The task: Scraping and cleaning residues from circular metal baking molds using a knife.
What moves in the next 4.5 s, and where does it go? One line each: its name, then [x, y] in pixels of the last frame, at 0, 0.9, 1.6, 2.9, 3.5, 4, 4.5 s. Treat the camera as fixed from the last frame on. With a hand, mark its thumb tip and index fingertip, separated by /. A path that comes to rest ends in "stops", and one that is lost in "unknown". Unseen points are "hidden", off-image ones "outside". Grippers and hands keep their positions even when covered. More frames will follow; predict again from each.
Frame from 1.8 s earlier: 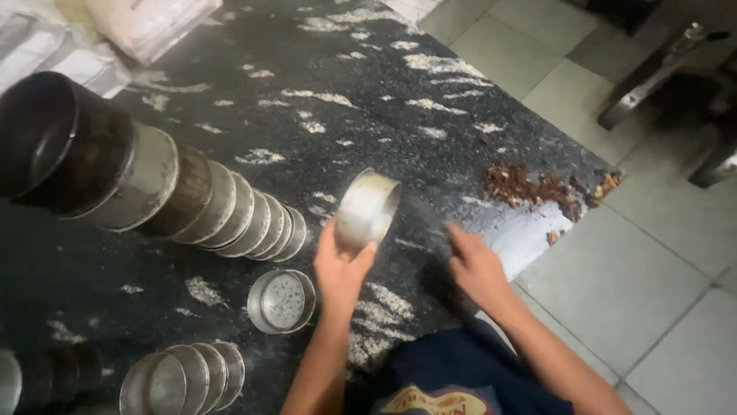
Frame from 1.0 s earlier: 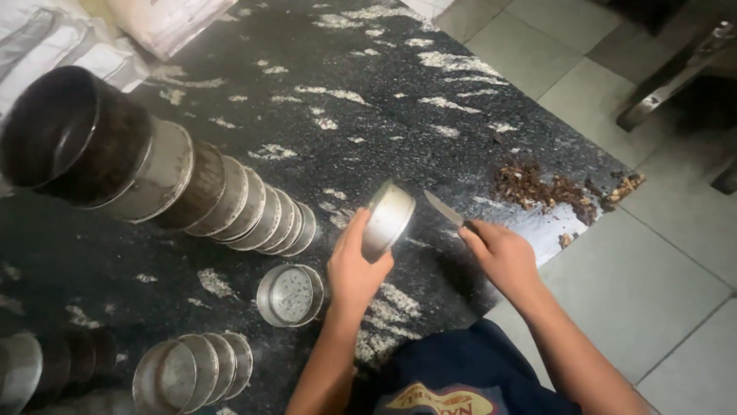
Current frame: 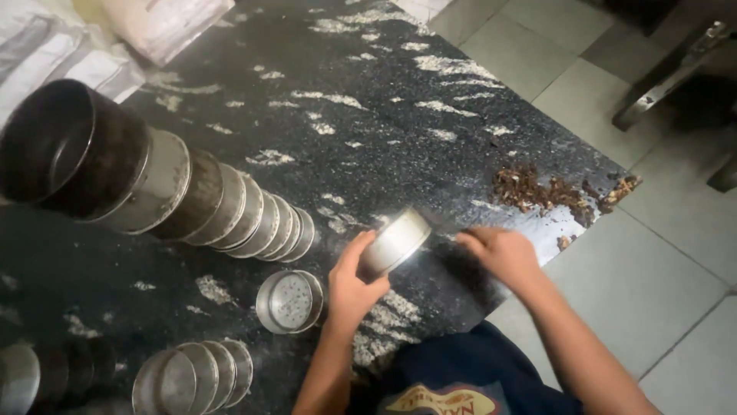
small knife with black handle: [447, 228] [457, 256] [421, 290] [439, 267] [438, 237] [497, 225] [475, 234]
round silver baking mold: [396, 242] [361, 254] [384, 270] [393, 272] [393, 297] [399, 333] outside
left hand: [383, 274]/[369, 233] [345, 260]/[356, 224] [389, 254]/[402, 239] [393, 240]/[425, 222] [405, 238]/[419, 215] [367, 279]/[385, 252] [159, 397]/[164, 381]
right hand: [461, 240]/[469, 233] [453, 276]/[448, 273] [437, 301]/[443, 295] [452, 277]/[462, 273] [453, 253]/[463, 254] [505, 237]/[503, 245] [486, 244]/[483, 263]

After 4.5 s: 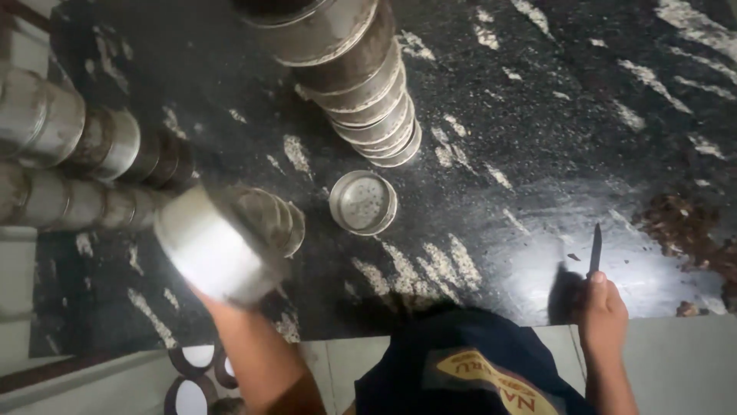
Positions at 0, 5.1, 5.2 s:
small knife with black handle: [595, 258] [724, 328] [707, 336]
right hand: [602, 276]/[580, 289] [685, 329]/[725, 330] [674, 339]/[718, 340]

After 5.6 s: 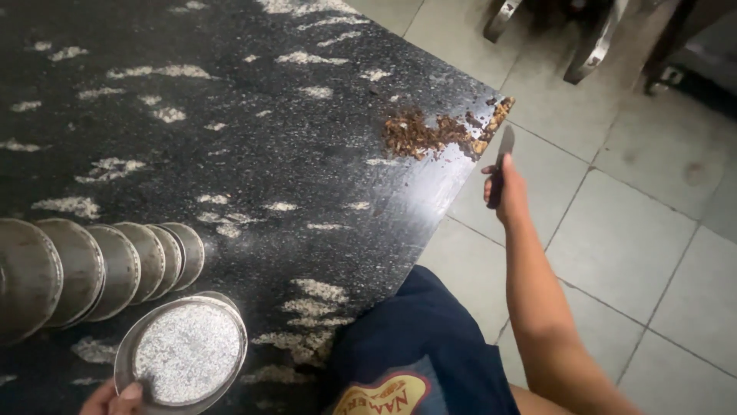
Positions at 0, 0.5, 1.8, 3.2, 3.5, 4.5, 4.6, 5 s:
small knife with black handle: [502, 165] [498, 206] [343, 235] [333, 195] [334, 244] [328, 205] [363, 159] [398, 182]
round silver baking mold: [181, 355] [182, 370] [211, 343] [169, 382] [182, 384] [171, 405] [178, 396] [205, 329]
left hand: [135, 386]/[137, 376] [133, 408]/[118, 401] [168, 375]/[151, 363] outside outside outside outside [165, 361]/[140, 351]
right hand: [508, 158]/[487, 167] [498, 203]/[488, 206] [361, 257]/[344, 233] [344, 209]/[339, 189] [353, 261]/[341, 241] [337, 224]/[330, 207] [375, 182]/[372, 154] [411, 209]/[406, 184]

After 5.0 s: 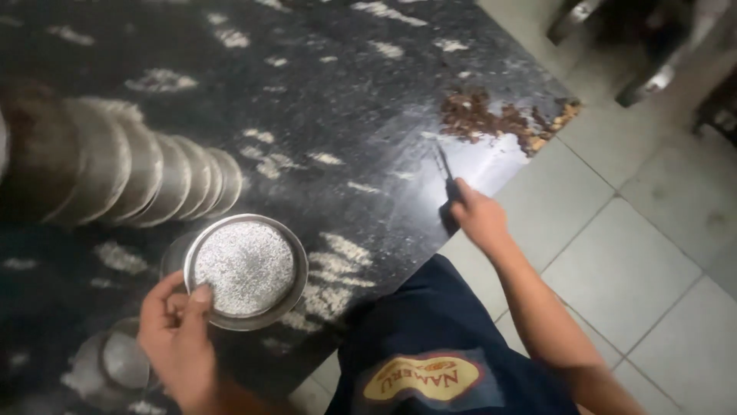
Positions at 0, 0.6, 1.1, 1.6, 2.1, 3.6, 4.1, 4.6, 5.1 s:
small knife with black handle: [448, 176] [530, 188] [543, 192] [526, 224] [409, 200] [390, 210] [402, 191] [377, 211] [379, 208]
round silver baking mold: [245, 272] [318, 224] [367, 204] [372, 194] [404, 183] [402, 177] [382, 184] stops
left hand: [206, 292]/[184, 278] [286, 226]/[268, 209] [354, 199]/[327, 180] [372, 188]/[355, 163] [416, 174]/[414, 149] [407, 170]/[407, 144] [394, 182]/[374, 157] [389, 176]/[376, 151] [394, 179]/[382, 151]
right hand: [454, 206]/[455, 180] [533, 195]/[524, 211] [525, 201]/[533, 196] [514, 229]/[523, 229] [414, 213]/[420, 207] [396, 219]/[403, 237] [402, 195]/[408, 215] [385, 215]/[396, 228] [378, 218]/[380, 223]

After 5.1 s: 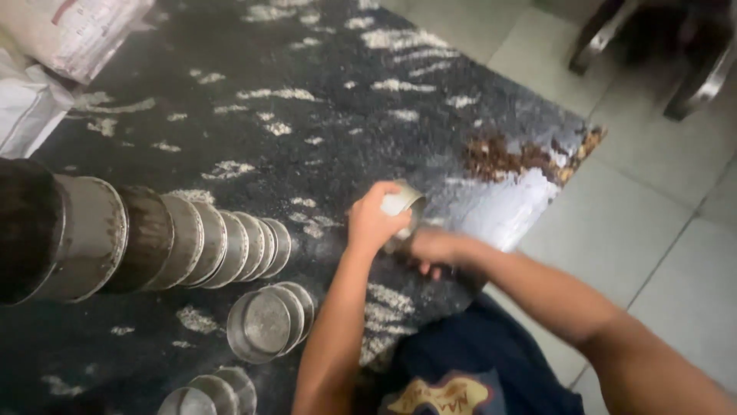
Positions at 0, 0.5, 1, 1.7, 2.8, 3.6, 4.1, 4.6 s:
small knife with black handle: [402, 240] [429, 216] [402, 244] [419, 219] [386, 254] [396, 243] [400, 232] [397, 246]
left hand: [409, 211]/[394, 188] [402, 207]/[386, 187] [393, 224]/[377, 194] [398, 217]/[386, 195] [389, 218]/[376, 199] [388, 220]/[372, 194] [392, 221]/[382, 198] [396, 227]/[379, 196]
right hand: [402, 250]/[405, 255] [432, 217]/[442, 222] [412, 251]/[426, 263] [421, 230]/[427, 239] [396, 258]/[403, 270] [410, 258]/[401, 260] [409, 238]/[415, 244] [402, 256]/[414, 265]

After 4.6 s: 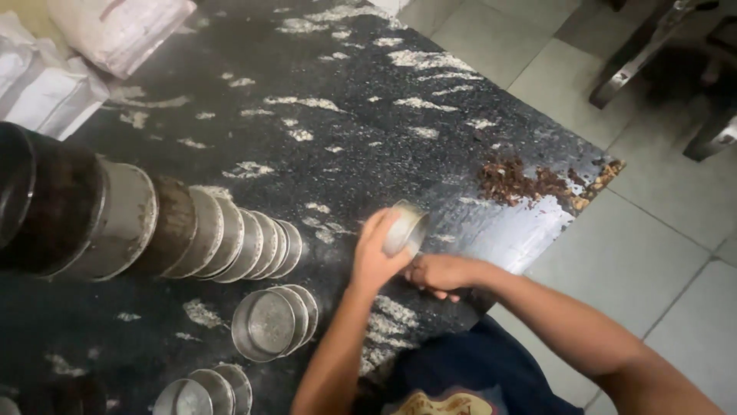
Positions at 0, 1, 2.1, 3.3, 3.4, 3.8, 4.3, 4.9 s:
small knife with black handle: [407, 265] [402, 278] [429, 246] [411, 275] [417, 263] [424, 242] [409, 271] [428, 249]
round silver baking mold: [404, 231] [404, 242] [413, 249] [410, 237] [406, 242] [404, 245] [414, 233] [406, 241]
left hand: [408, 246]/[394, 214] [402, 252]/[389, 223] [419, 249]/[412, 219] [413, 251]/[400, 220] [410, 256]/[393, 226] [407, 242]/[393, 217] [417, 240]/[404, 207] [409, 240]/[391, 219]
right hand: [411, 276]/[421, 286] [410, 285]/[426, 300] [433, 261]/[438, 263] [415, 281]/[425, 295] [421, 271]/[427, 271] [430, 250]/[431, 252] [413, 277]/[408, 284] [430, 262]/[438, 264]

